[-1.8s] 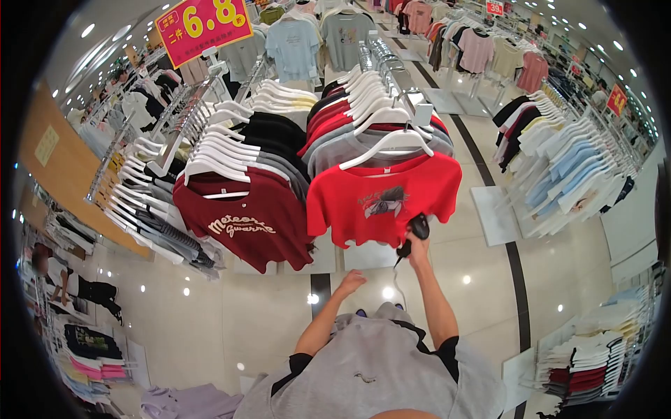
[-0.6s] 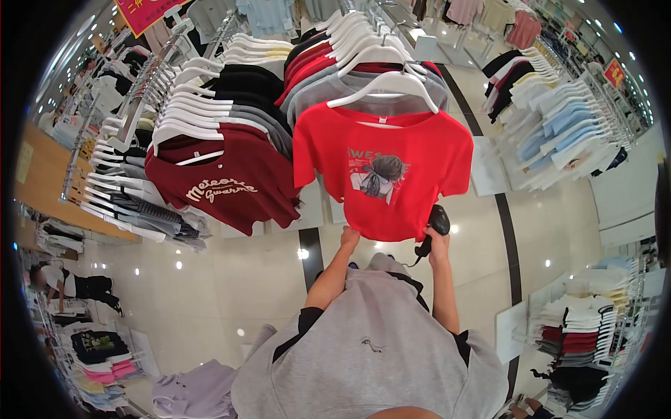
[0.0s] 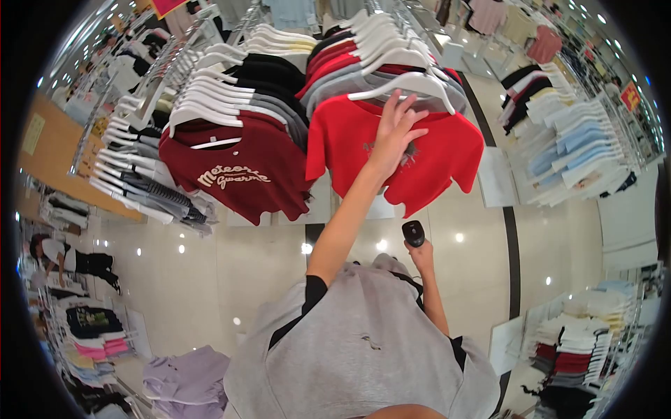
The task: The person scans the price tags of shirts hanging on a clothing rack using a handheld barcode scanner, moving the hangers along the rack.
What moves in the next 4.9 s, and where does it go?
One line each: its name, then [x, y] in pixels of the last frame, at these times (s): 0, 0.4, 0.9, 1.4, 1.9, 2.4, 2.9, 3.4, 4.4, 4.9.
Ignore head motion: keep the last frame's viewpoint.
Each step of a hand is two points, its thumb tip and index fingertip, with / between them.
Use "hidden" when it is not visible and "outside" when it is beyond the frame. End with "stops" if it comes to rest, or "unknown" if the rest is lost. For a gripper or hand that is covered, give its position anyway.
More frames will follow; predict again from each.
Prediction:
black handheld barcode scanner: [413, 234] [416, 238] [403, 235] [403, 237] [404, 237] [413, 241] [432, 222] hidden hidden [390, 223]
red graphic T-shirt on white hanger: [404, 155] [345, 152] [272, 216] [245, 185] [235, 170] stops
gray printed T-shirt with bow on white hanger: [338, 86] [338, 86] [338, 86] [338, 86] [338, 86] [404, 136] [403, 146] [390, 160] [352, 161] [401, 145]
left hand: [409, 109]/[406, 95] [386, 93]/[407, 90] [165, 169]/[178, 149] [170, 123]/[180, 114] [280, 114]/[265, 106] [363, 143]/[355, 136] [398, 210]/[396, 201] [377, 235]/[401, 228] [268, 179]/[275, 161] [372, 234]/[372, 224]
right hand: [408, 241]/[413, 244] [408, 246]/[410, 249] [396, 244]/[399, 247] [396, 247]/[399, 249] [397, 247]/[401, 249] [405, 249]/[408, 252] [423, 224]/[424, 220] [403, 210]/[389, 205] [391, 211]/[373, 206] [403, 207]/[388, 202]

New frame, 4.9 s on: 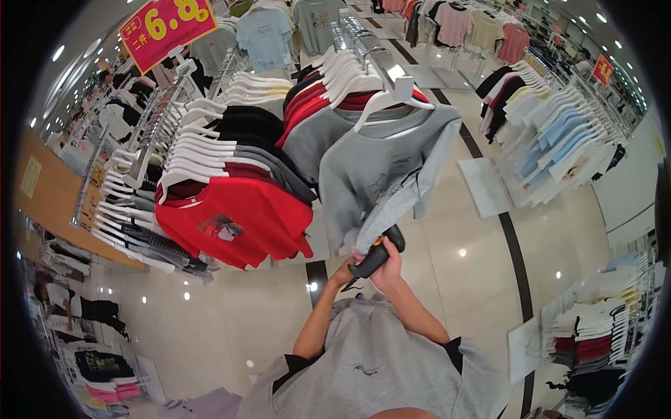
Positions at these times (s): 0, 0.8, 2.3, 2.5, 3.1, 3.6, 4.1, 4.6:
black handheld barcode scanner: [377, 255] [432, 244] [393, 264] [395, 257] [405, 256] [407, 258] [412, 243] [399, 240]
gray printed T-shirt with bow on white hanger: [380, 178] [374, 184] [370, 173] [370, 174] [376, 167] [376, 167] [367, 196] [328, 236]
left hand: [366, 266]/[365, 256] [372, 226]/[381, 229] [351, 221]/[366, 216] [356, 222]/[377, 221] [365, 180]/[365, 170] [367, 114]/[365, 108] [368, 131]/[367, 126] [222, 211]/[244, 185]
right hand: [388, 238]/[374, 235] [420, 257]/[422, 257] [390, 276]/[394, 272] [389, 273]/[393, 268] [395, 267]/[400, 262] [397, 270]/[401, 267] [403, 256]/[405, 252] [395, 254]/[396, 252]

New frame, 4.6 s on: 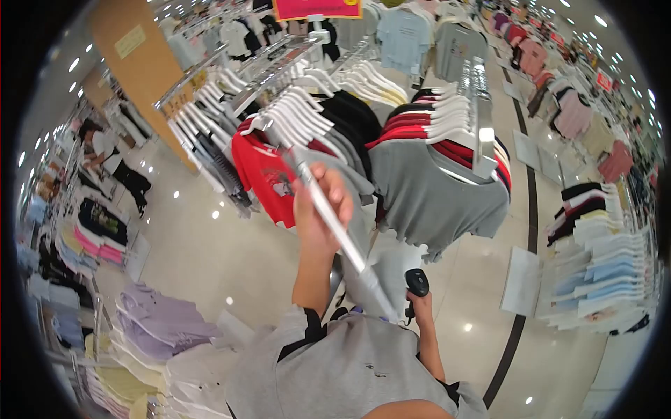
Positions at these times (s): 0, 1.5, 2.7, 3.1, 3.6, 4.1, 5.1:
black handheld barcode scanner: [417, 283] [416, 288] [420, 292] [419, 292] [392, 281] [332, 231] [290, 262]
gray printed T-shirt with bow on white hanger: [362, 246] [293, 194] [287, 186] [287, 186] [287, 186] [302, 192] [296, 211]
bunch of red and navy shirts on hangers: [407, 126] [407, 126] [454, 186] [453, 189] [395, 168] stops
left hand: [293, 185]/[320, 175] [306, 126]/[291, 124] [465, 124]/[462, 104] [471, 160]/[476, 128] [372, 200]/[369, 190] [295, 224]/[290, 219] [296, 296]/[304, 291]
right hand: [407, 291]/[408, 291] [405, 293]/[407, 296] [409, 298]/[411, 299] [407, 298]/[409, 302] [385, 291]/[388, 293] [326, 241]/[333, 233] [277, 273]/[288, 258]

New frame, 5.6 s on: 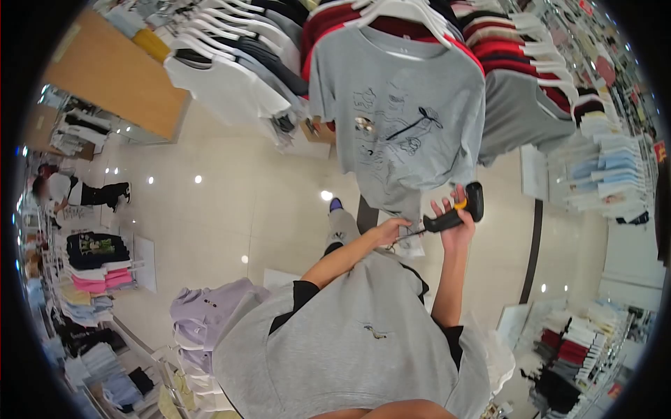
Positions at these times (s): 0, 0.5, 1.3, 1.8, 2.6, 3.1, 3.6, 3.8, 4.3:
black handheld barcode scanner: [471, 203] [400, 229] [414, 237] [424, 235] [409, 230] [416, 214] [396, 211] [371, 197] [314, 172]
gray printed T-shirt with bow on white hanger: [396, 115] [390, 99] [387, 99] [387, 101] [385, 98] [387, 91] stops
white T-shirt on white hanger: [229, 91] [229, 91] [229, 91] [229, 91] [229, 91] [229, 91] [229, 91] [229, 91] [218, 80]
left hand: [409, 226]/[412, 228] [394, 196]/[402, 192] [399, 179]/[399, 175] [396, 167]/[398, 170] [391, 178]/[393, 185] [381, 193]/[384, 193] [290, 159]/[272, 155] [290, 143]/[280, 138] [311, 159]/[313, 159]
right hand: [460, 214]/[460, 188] [402, 242]/[406, 230] [410, 248]/[417, 239] [413, 246]/[418, 241] [401, 243]/[404, 241] [408, 223]/[411, 218] [388, 219]/[390, 221] [365, 205]/[368, 207] [311, 183]/[322, 178]

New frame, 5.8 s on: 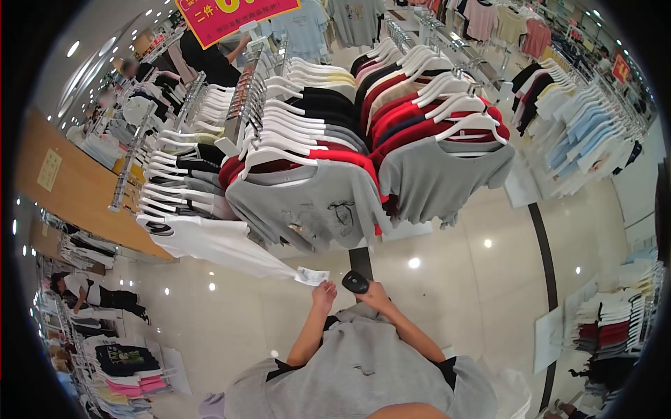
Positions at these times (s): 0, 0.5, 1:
black handheld barcode scanner: [355, 283] [406, 265] [419, 261]
white T-shirt on white hanger: [215, 243] [190, 243] [190, 243]
left hand: [326, 279]/[326, 278] [362, 233]/[361, 225] [413, 222]/[398, 202]
right hand: [356, 294]/[360, 288] [401, 275]/[406, 277] [417, 269]/[421, 269]

